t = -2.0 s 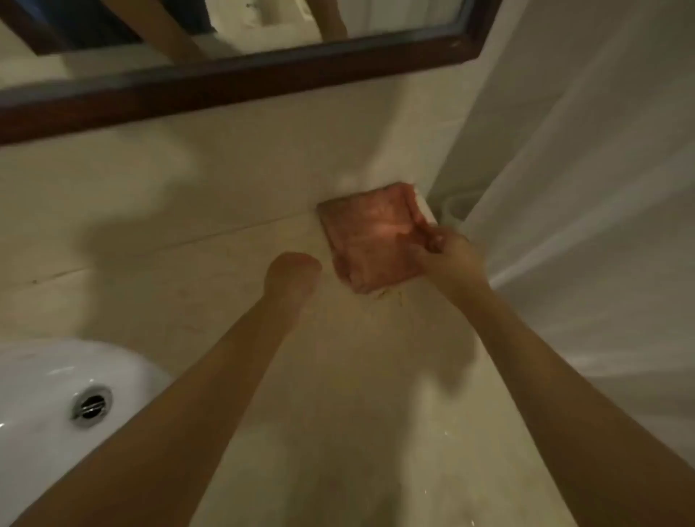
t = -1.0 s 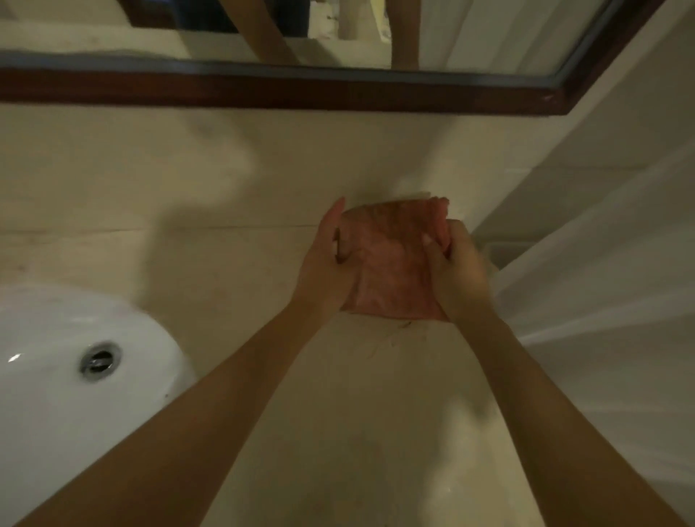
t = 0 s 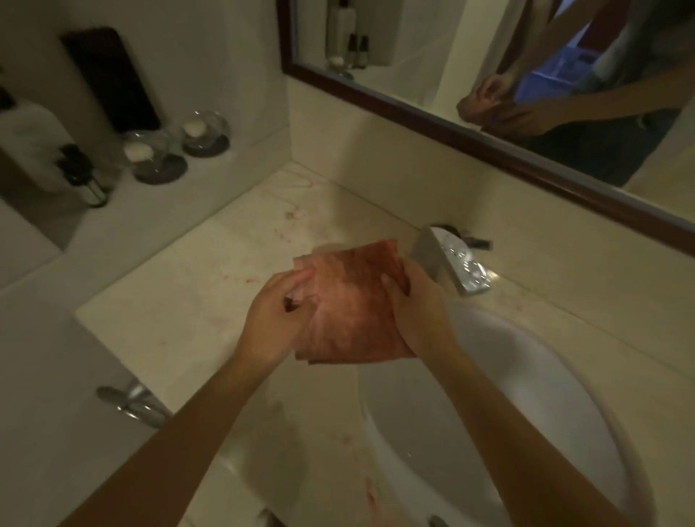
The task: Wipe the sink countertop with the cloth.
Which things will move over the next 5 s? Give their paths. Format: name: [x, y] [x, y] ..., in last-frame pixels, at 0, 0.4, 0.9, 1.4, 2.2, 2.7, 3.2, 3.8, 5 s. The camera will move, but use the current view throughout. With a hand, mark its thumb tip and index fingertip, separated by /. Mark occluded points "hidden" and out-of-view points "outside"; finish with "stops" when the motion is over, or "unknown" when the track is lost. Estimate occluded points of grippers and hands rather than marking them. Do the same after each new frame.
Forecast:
reddish-pink cleaning cloth: [352, 304] [326, 252] [301, 206] [301, 194] [316, 200] [295, 192] [360, 218] [279, 203] [351, 250]
left hand: [313, 296]/[315, 268] [297, 243]/[300, 220] [271, 191]/[269, 180] [238, 212]/[240, 201] [240, 215]/[234, 199] [238, 212]/[235, 195] [245, 223]/[238, 205] [240, 214]/[233, 199] [246, 223]/[244, 203]
right hand: [385, 276]/[387, 267] [361, 229]/[359, 223] [326, 189]/[337, 181] [277, 194]/[284, 175] [295, 196]/[299, 182] [273, 186]/[279, 170] [346, 213]/[354, 195] [261, 196]/[269, 180] [322, 240]/[350, 219]

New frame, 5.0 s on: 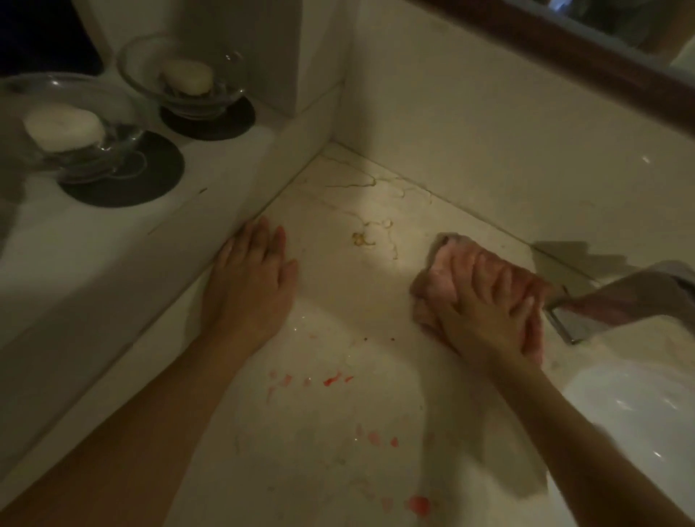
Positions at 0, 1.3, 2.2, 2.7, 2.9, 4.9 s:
reddish-pink cleaning cloth: [483, 302] [455, 326] [459, 439] [454, 432] [461, 392] hidden
left hand: [292, 258]/[278, 219] [286, 260]/[270, 234] [288, 259]/[273, 223] stops
right hand: [432, 287]/[462, 245] [407, 321]/[400, 278] [387, 459]/[388, 358] [391, 444]/[379, 372] [404, 389]/[412, 328] unknown

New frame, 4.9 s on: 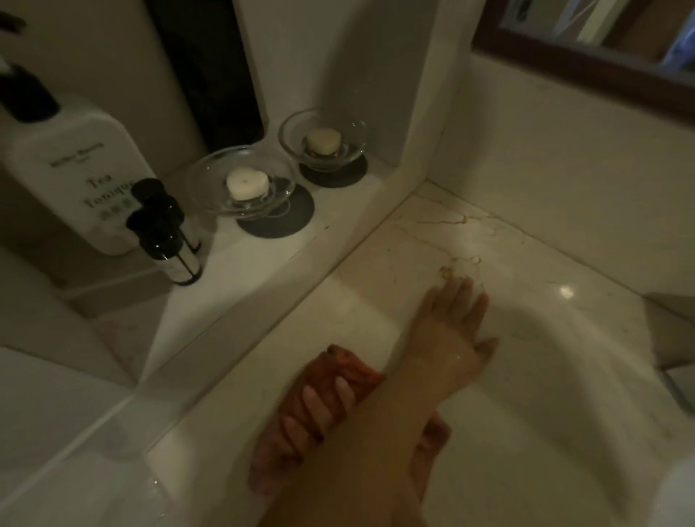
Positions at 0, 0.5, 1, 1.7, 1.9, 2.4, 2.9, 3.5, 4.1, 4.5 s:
reddish-pink cleaning cloth: hidden hidden outside [283, 428] [271, 444] [324, 483] outside outside outside outside

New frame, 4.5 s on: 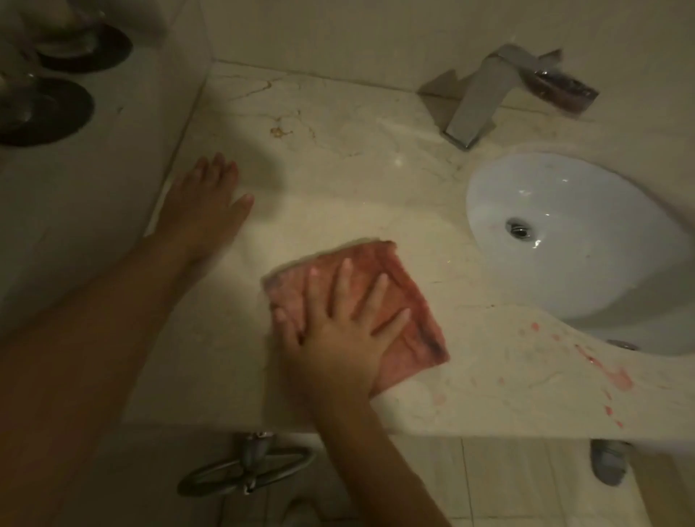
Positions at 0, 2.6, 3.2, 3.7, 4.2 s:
reddish-pink cleaning cloth: [353, 321] [344, 160] [436, 301] [492, 360] [600, 368]
left hand: [245, 197]/[227, 162] [346, 271]/[343, 240] [350, 268]/[332, 231] [343, 265]/[324, 231] [343, 262]/[310, 227]
right hand: [277, 308]/[305, 268] [306, 170]/[302, 139] [393, 306]/[391, 257] [442, 363]/[453, 323] [553, 345]/[555, 296]

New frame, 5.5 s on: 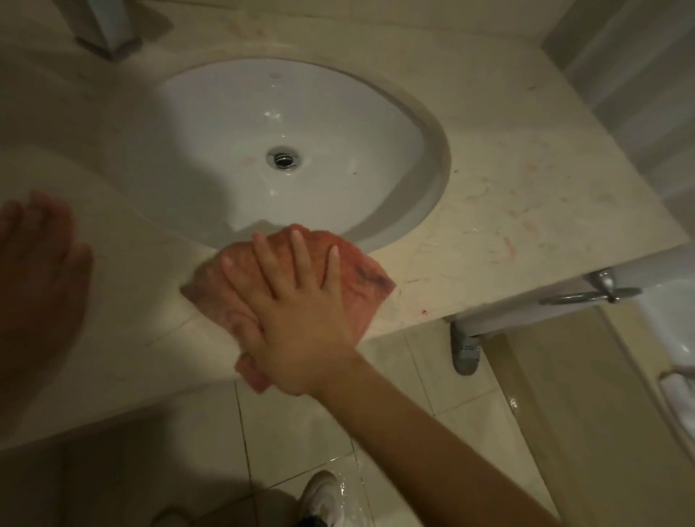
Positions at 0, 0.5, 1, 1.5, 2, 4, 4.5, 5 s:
reddish-pink cleaning cloth: [288, 299] [458, 240] [506, 211] [501, 233] [558, 209] [621, 215] [567, 212] [631, 196]
right hand: [234, 310]/[227, 250] [424, 236]/[418, 197] [474, 217]/[463, 180] [468, 229]/[457, 206] [524, 191]/[527, 164] [593, 233]/[583, 193] [535, 219]/[525, 195] [602, 193]/[599, 163]

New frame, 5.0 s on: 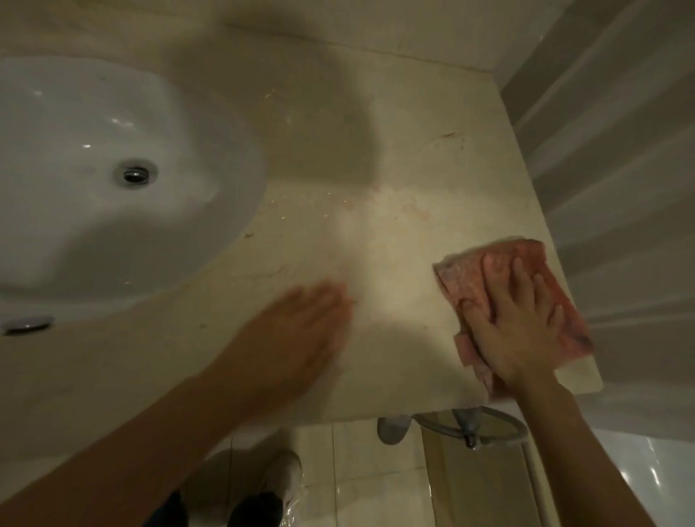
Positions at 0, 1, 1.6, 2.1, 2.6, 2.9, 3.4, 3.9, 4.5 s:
reddish-pink cleaning cloth: [513, 313] [481, 301] [449, 192] [348, 195] [385, 142] [283, 201] [462, 163] [349, 124] [488, 142]
left hand: [333, 326]/[335, 295] [348, 346]/[360, 308] [351, 292]/[363, 259] [350, 294]/[358, 262] [352, 287]/[365, 258] [348, 296]/[356, 267] [346, 234]/[347, 213] [348, 244]/[352, 215] [351, 218]/[354, 205]
right hand: [467, 300]/[493, 253] [429, 310]/[442, 258] [406, 179]/[417, 156] [297, 222]/[275, 197] [356, 145]/[371, 112] [252, 224]/[239, 189] [444, 165]/[457, 142] [309, 123]/[312, 91] [470, 140]/[484, 117]

